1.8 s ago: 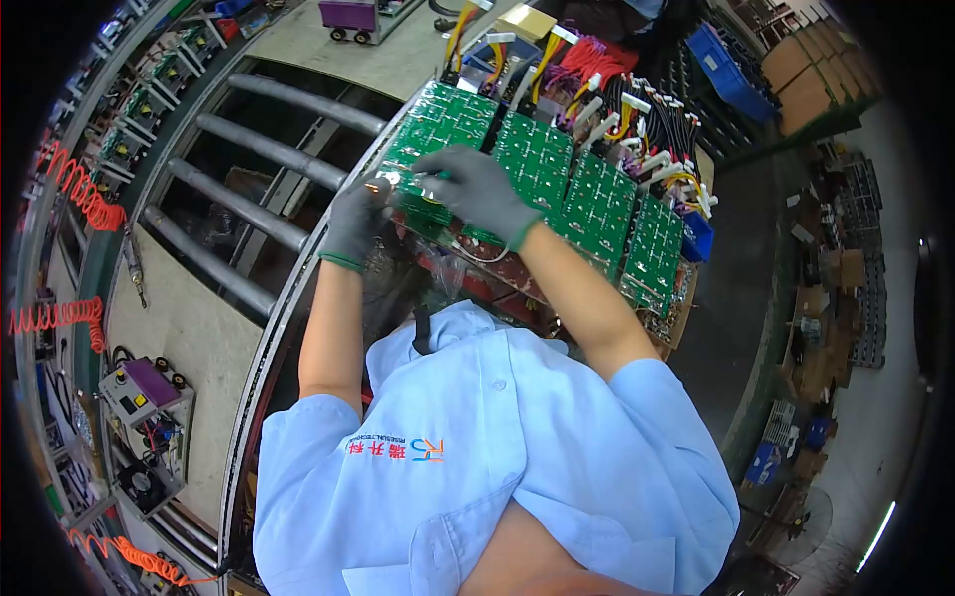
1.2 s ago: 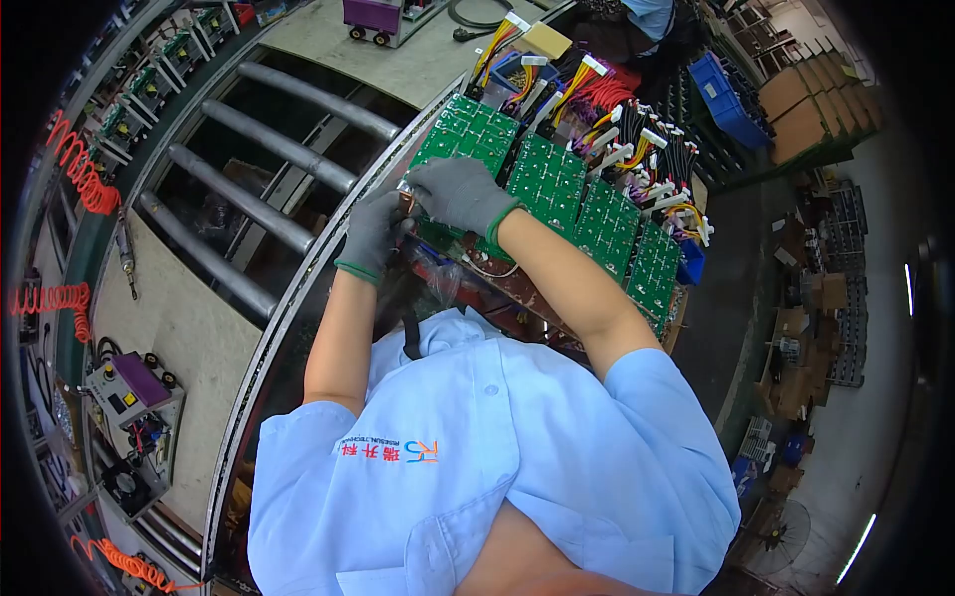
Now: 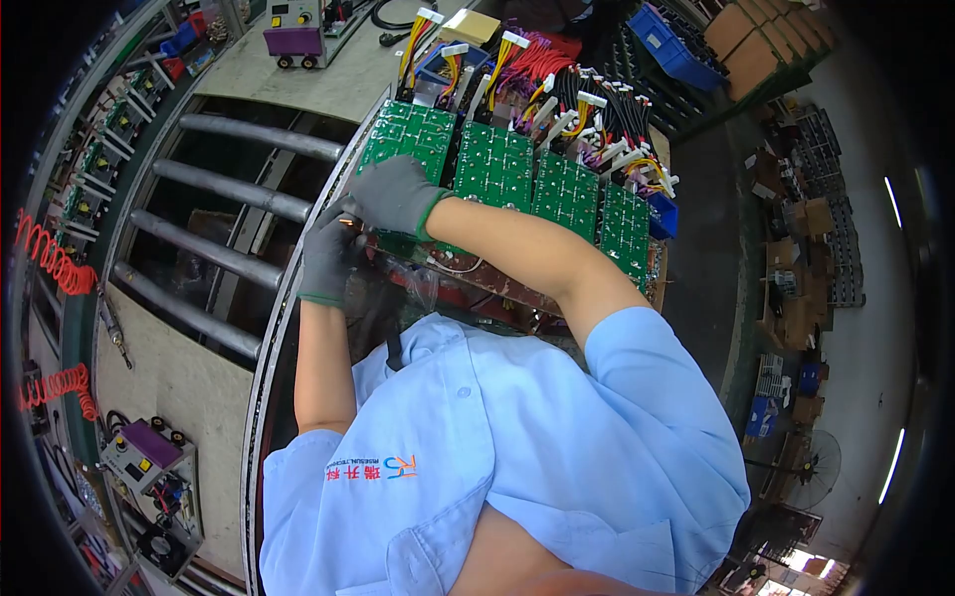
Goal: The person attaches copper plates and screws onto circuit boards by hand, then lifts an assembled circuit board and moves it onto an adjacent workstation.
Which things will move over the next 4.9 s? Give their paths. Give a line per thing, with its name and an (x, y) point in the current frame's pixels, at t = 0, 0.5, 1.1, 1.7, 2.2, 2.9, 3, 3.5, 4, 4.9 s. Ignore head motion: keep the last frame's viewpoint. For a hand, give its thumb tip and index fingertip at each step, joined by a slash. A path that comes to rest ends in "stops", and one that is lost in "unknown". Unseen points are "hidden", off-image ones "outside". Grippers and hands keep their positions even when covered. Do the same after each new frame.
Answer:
bent copper plate: hidden hidden hidden hidden hidden (661, 283) (661, 283) (661, 283) (661, 271) (652, 236)
left hand: (355, 219)/(357, 199) (354, 220)/(357, 198) (360, 232)/(360, 215) (364, 230)/(363, 213) (345, 252)/(344, 238) (674, 319)/(676, 307) (666, 315)/(667, 305) (654, 312)/(653, 305) (650, 313)/(648, 308) (690, 321)/(688, 317)
right hand: (358, 210)/(373, 203) (364, 208)/(367, 195) (365, 210)/(374, 201) (371, 222)/(376, 208) (623, 196)/(616, 192) (664, 234)/(664, 224) (665, 234)/(665, 224) (679, 241)/(681, 231) (671, 277)/(669, 271) (664, 225)/(662, 225)

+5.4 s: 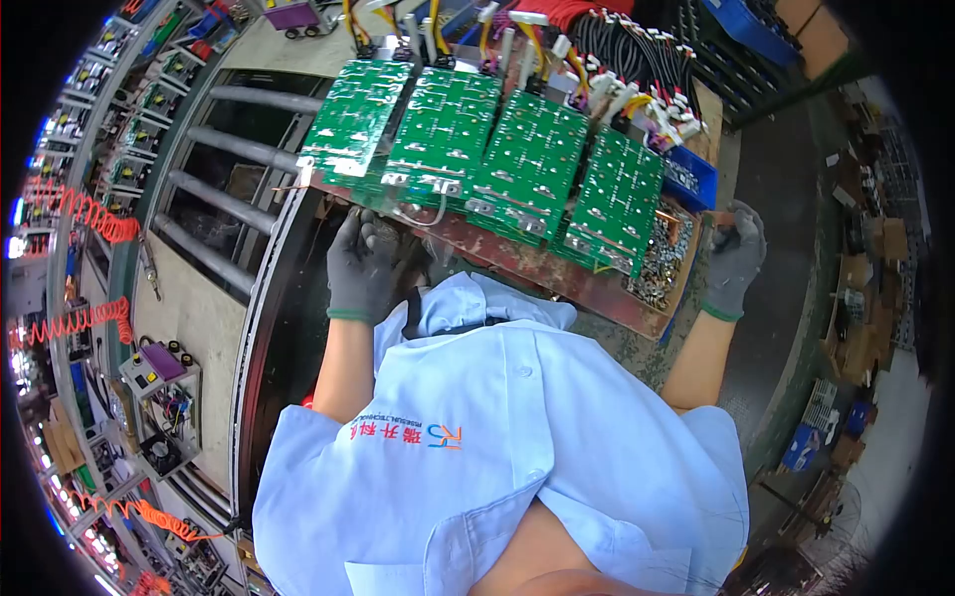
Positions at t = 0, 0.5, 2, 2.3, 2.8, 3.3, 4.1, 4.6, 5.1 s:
bent copper plate: (722, 219) (410, 179) (360, 173) (355, 191) hidden hidden hidden (323, 188) (327, 180)
left hand: (351, 220)/(363, 209) (340, 179)/(353, 173) (348, 171)/(360, 164) (348, 185)/(362, 172) (348, 181)/(365, 170) (353, 189)/(352, 170) (339, 179)/(348, 168) (347, 170)/(348, 171) (347, 169)/(351, 173)
right hand: (738, 213)/(725, 202) (435, 160)/(439, 164) (343, 170)/(364, 165) (322, 181)/(350, 170) (316, 197)/(330, 188) (698, 251)/(702, 245) (676, 291)/(678, 285) (676, 288)/(679, 278) (675, 243)/(682, 235)

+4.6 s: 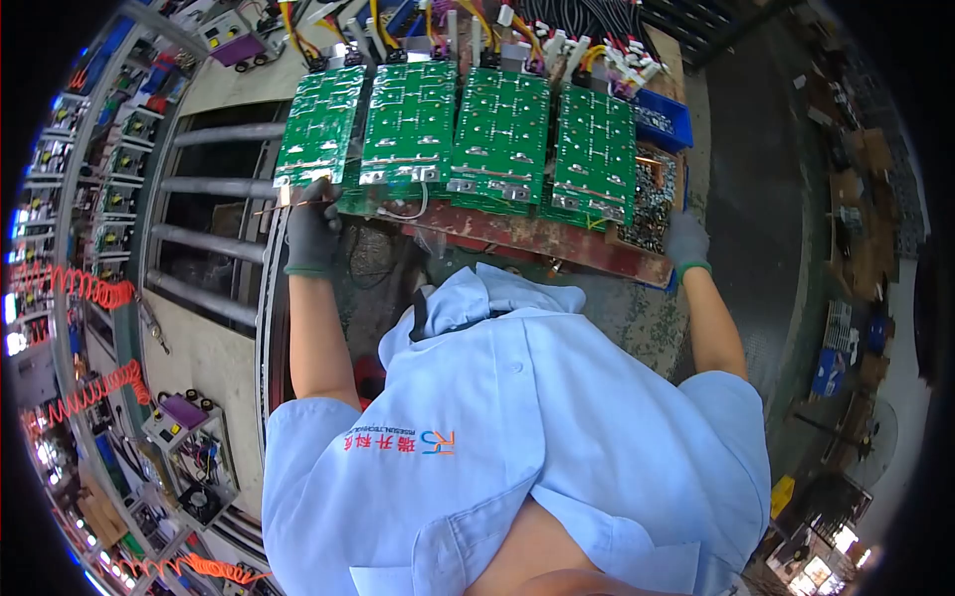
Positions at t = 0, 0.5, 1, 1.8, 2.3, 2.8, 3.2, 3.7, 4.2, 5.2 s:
bent copper plate: (303, 203) (304, 195) (308, 196) (306, 197) hidden hidden hidden (315, 185) stops
right hand: (672, 229)/(673, 219) (661, 181)/(666, 172) (324, 171)/(327, 164) (330, 182)/(322, 177) (375, 163)/(374, 150) (667, 200)/(667, 194) (651, 189)/(652, 178) (623, 121)/(628, 110) (322, 174)/(318, 168) (320, 181)/(312, 180)

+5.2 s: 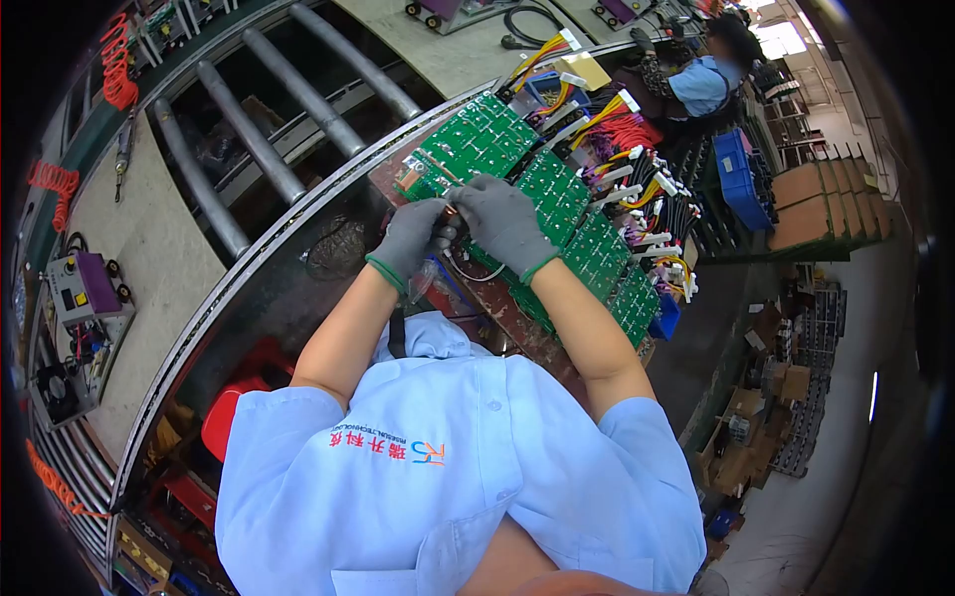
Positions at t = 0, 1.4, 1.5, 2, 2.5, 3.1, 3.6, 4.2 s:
left hand: (443, 200)/(453, 211) (442, 218)/(449, 216) (440, 225)/(449, 217) (445, 257)/(454, 257) (616, 424)/(618, 413) (607, 380)/(610, 372) (612, 373)/(623, 362) (618, 371)/(622, 363)
right hand: (466, 208)/(456, 197) (463, 212)/(472, 210) (462, 209)/(469, 208) (677, 292)/(667, 291) (637, 349)/(644, 338) (640, 349)/(643, 340) (648, 355)/(656, 349) (648, 366)/(656, 354)

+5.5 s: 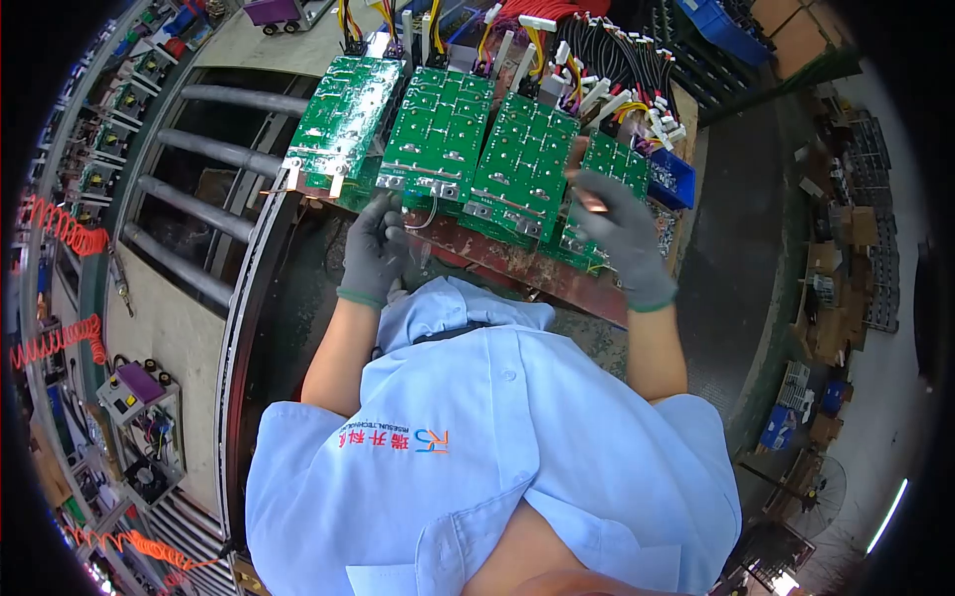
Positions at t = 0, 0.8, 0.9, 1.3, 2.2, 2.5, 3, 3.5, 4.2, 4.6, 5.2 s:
bent copper plate: (589, 200) (386, 188) (387, 191) (381, 199) (366, 198) (391, 183) (387, 182) (375, 196) (360, 197) (377, 198) (383, 197)
left hand: (380, 205)/(389, 199) (389, 193)/(405, 189) (389, 192)/(405, 186) (383, 190)/(400, 183) (375, 193)/(383, 182) (393, 194)/(391, 174) (400, 207)/(400, 184) (387, 194)/(395, 182) (377, 201)/(378, 185) (393, 191)/(395, 173) (383, 184)/(388, 169)
right hand: (588, 203)/(578, 178) (412, 199)/(409, 197) (402, 202)/(399, 202) (379, 206)/(381, 194) (647, 265)/(650, 262) (632, 203)/(630, 194) (402, 182)/(401, 171) (628, 185)/(627, 174) (677, 244)/(681, 234) (594, 182)/(600, 174) (402, 183)/(404, 175)

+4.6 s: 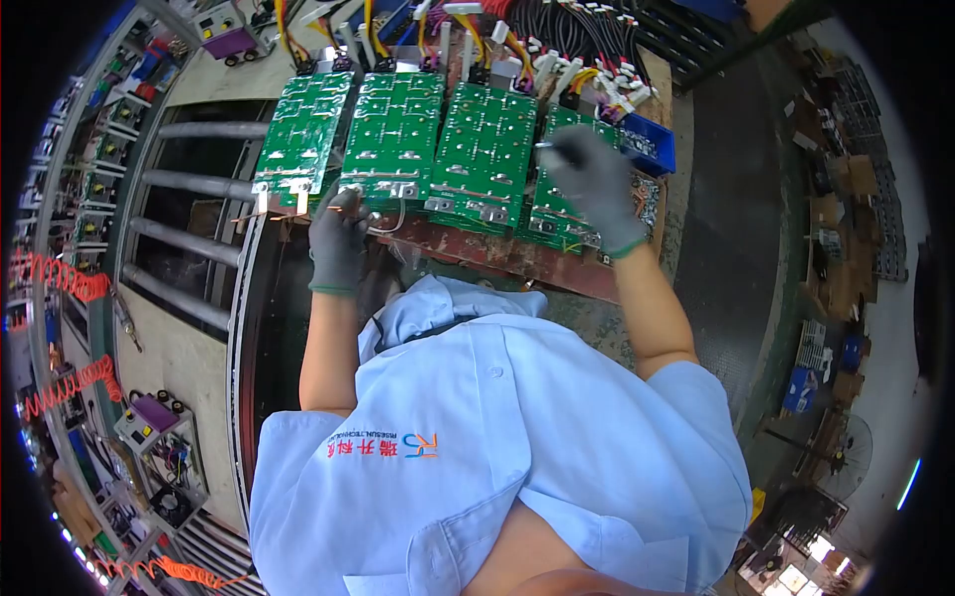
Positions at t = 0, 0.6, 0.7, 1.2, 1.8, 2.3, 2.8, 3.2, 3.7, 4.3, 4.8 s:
left hand: (355, 199)/(357, 181) (344, 195)/(350, 179) (344, 194)/(351, 179) (344, 203)/(348, 179) (337, 206)/(342, 182) (354, 212)/(355, 189) (350, 223)/(349, 201) (597, 304)/(605, 288) (639, 268)/(639, 263) (649, 274)/(646, 259) (511, 237)/(518, 252)
right hand: (547, 157)/(553, 147) (359, 190)/(361, 182) (357, 193)/(360, 184) (353, 196)/(356, 184) (340, 194)/(350, 180) (344, 195)/(352, 179) (402, 155)/(431, 164) (645, 194)/(651, 187) stops

